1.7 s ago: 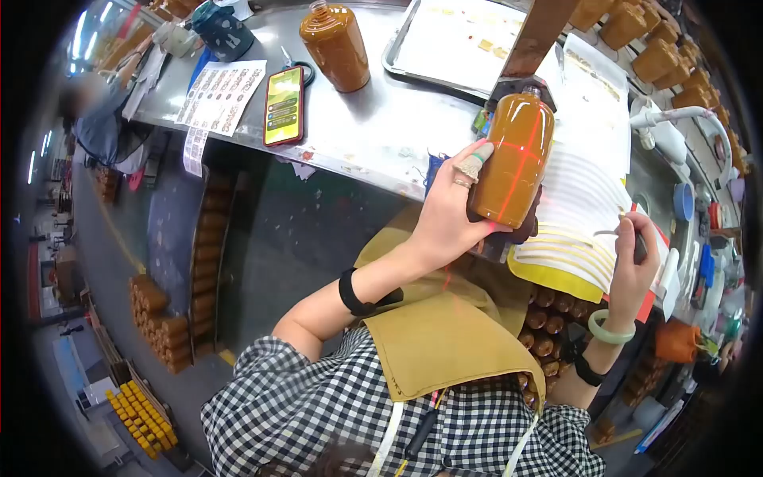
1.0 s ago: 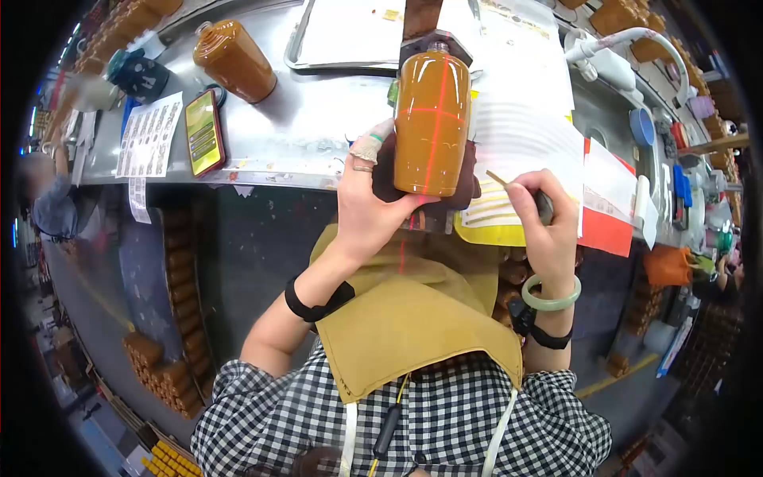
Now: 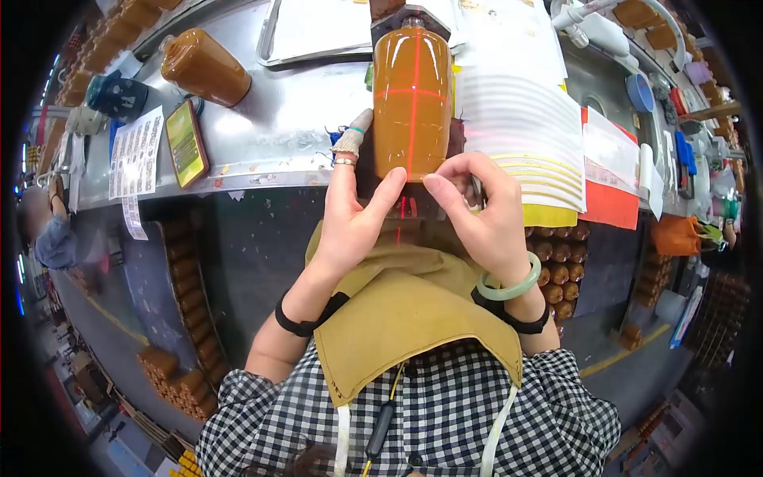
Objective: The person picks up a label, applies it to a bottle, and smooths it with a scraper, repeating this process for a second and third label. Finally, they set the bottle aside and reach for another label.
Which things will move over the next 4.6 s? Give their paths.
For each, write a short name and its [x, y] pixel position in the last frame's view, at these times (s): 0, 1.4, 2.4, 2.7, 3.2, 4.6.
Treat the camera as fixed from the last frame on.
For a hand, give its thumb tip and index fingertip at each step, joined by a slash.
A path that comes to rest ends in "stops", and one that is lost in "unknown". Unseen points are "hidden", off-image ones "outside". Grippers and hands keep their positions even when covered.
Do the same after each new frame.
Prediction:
left hand: [403, 173]/[371, 113] [403, 181]/[408, 165] [399, 166]/[402, 168] [386, 170]/[385, 160] stops
right hand: [435, 182]/[441, 180] [433, 177]/[444, 178] [451, 179]/[455, 177] stops

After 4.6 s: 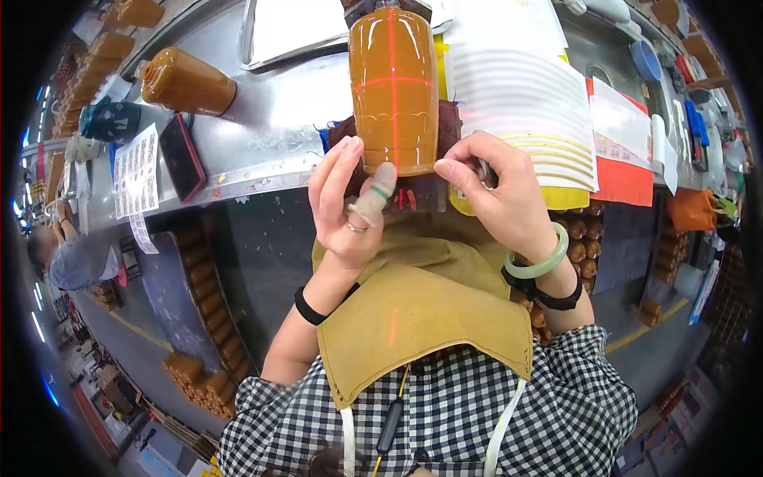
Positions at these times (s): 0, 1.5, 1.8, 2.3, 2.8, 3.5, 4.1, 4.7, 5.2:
clear label with green logo and gold print: hidden hidden hidden hidden hidden hidden outside outside [561, 25]
dark flat scraper: [484, 171] [478, 176] [479, 172] [473, 171] [468, 164] [495, 167] [544, 88] hidden hidden
left hand: [375, 168]/[369, 157] [375, 169]/[363, 154] [383, 167]/[377, 158] [378, 169]/[375, 150] [375, 167]/[377, 154] [430, 177]/[415, 148] [398, 165]/[352, 107] stops
right hand: [443, 168]/[452, 167] [431, 173]/[445, 169] [434, 170]/[447, 166] [426, 169]/[443, 166] [426, 161]/[434, 155] [507, 133]/[483, 126] [550, 76]/[540, 58] [547, 23]/[547, 19] [571, 8]/[576, 29]

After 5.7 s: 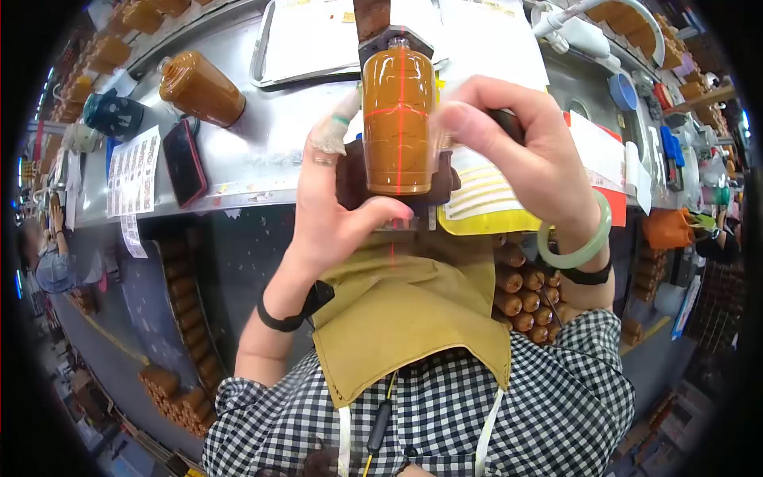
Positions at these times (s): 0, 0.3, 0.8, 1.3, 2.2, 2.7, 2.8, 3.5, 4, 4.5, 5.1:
clear label with green logo and gold print: [439, 141] [405, 161] [403, 158] [402, 158] [403, 157] [404, 156] [404, 156] [404, 156] [403, 156] [404, 155] [383, 154]
dark flat scraper: [505, 126] [508, 151] [474, 168] [470, 166] [468, 166] [467, 165] [468, 165] [467, 165] [467, 165] [484, 162] [472, 173]
left hand: [406, 192]/[356, 101] [352, 151]/[375, 131] [366, 150]/[363, 120] [360, 152]/[356, 124] [365, 155]/[358, 125] [367, 154]/[358, 125] [365, 154]/[357, 126] [369, 155]/[358, 126] [369, 156]/[357, 125] [373, 157]/[356, 123] [349, 151]/[337, 126]
right hand: [446, 111]/[446, 126] [453, 144]/[451, 156] [437, 160]/[443, 162] [436, 158]/[436, 161] [435, 154]/[435, 162] [436, 155]/[433, 161] [435, 155]/[432, 160] [434, 157]/[432, 160] [433, 156]/[432, 161] [488, 138]/[485, 125] [481, 158]/[466, 142]

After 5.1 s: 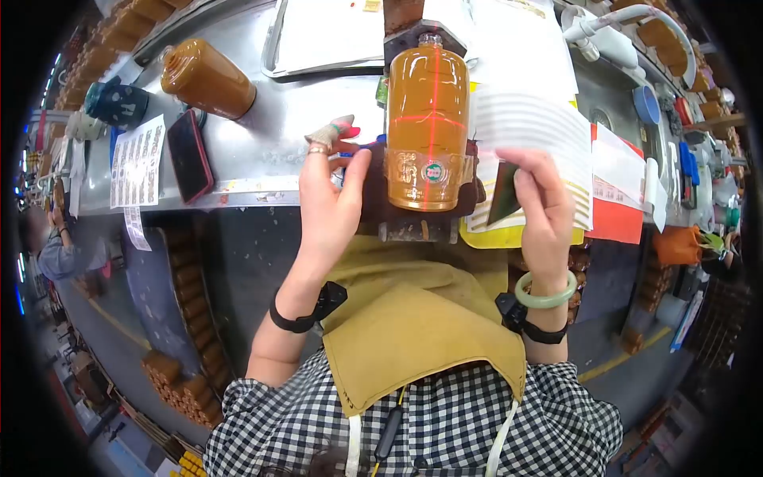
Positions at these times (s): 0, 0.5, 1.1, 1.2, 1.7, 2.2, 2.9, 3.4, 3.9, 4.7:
dark flat scraper: [504, 192] [491, 193] [503, 167] [462, 184] [464, 181] [473, 176] [483, 170] [488, 166] [490, 164] [485, 196]
left hand: [371, 156]/[359, 127] [427, 228]/[417, 163] [421, 194]/[405, 130] [411, 188]/[403, 129] [409, 197]/[389, 131] [413, 201]/[402, 138] [441, 166]/[413, 109] [443, 153]/[421, 105] [450, 182]/[412, 105] [430, 168]/[409, 117]
right hand: [514, 176]/[501, 158] [427, 205]/[474, 124] [509, 156]/[508, 123] [470, 168]/[467, 141] [475, 161]/[476, 142] [483, 156]/[482, 140] [491, 147]/[478, 150] [469, 146]/[465, 148] [450, 159]/[463, 151] [487, 180]/[483, 169]

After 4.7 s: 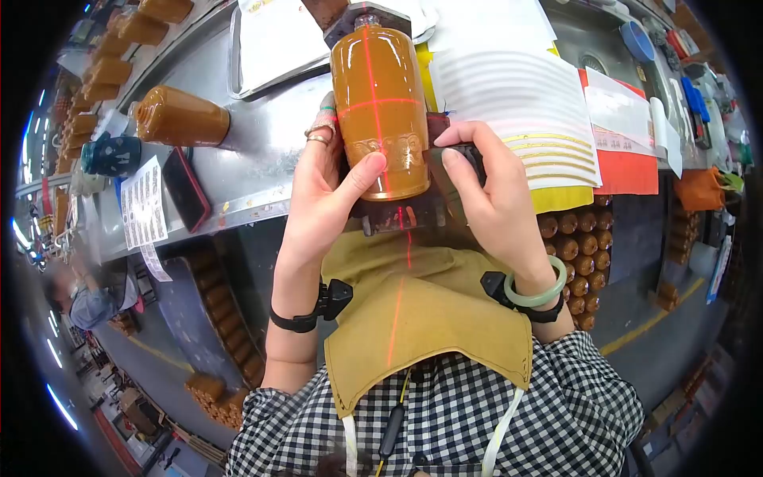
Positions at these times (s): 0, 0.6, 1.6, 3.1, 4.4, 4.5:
dark flat scraper: [455, 171] [456, 147] [440, 163] [426, 201] [452, 135] [456, 134]
left hand: [383, 154]/[358, 107] [415, 160]/[361, 102] [401, 203]/[387, 160] [381, 230]/[337, 115] [359, 146]/[334, 95] [359, 158]/[328, 96]
right hand: [452, 153]/[448, 142] [466, 128]/[457, 109] [445, 140]/[441, 123] [445, 201]/[433, 190] [467, 141]/[459, 123] [470, 140]/[461, 121]

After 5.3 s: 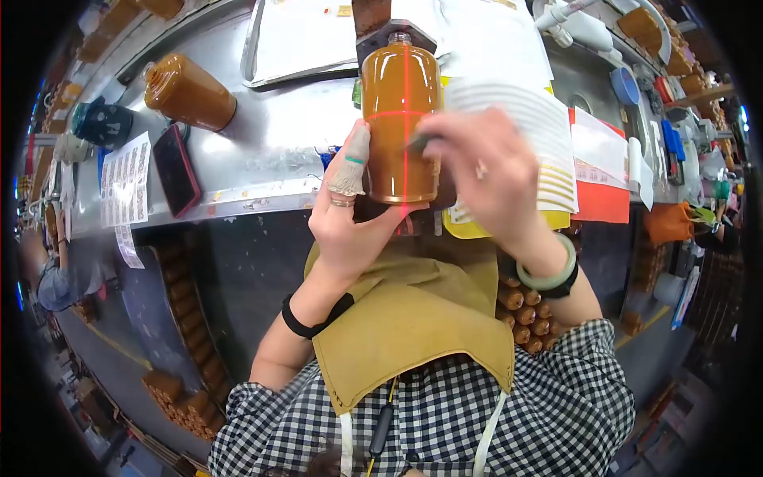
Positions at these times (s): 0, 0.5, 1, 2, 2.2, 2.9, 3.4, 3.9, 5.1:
dark flat scraper: [422, 141] [446, 106] [471, 71] [409, 155] [488, 70] [495, 120] [490, 123] [484, 131] [431, 132]
left hand: [410, 195]/[366, 131] [403, 195]/[355, 133] [407, 201]/[401, 161] [386, 194]/[365, 141] [396, 194]/[372, 136] [395, 195]/[393, 161] [391, 196]/[373, 160] [436, 199]/[410, 158] [386, 187]/[361, 135]
right hand: [439, 150]/[432, 132] [411, 197]/[394, 187] [478, 79]/[480, 64] [426, 165]/[422, 144] [489, 76]/[491, 58] [497, 119]/[507, 99] [492, 119]/[505, 98] [489, 126]/[499, 106] [448, 147]/[443, 133]

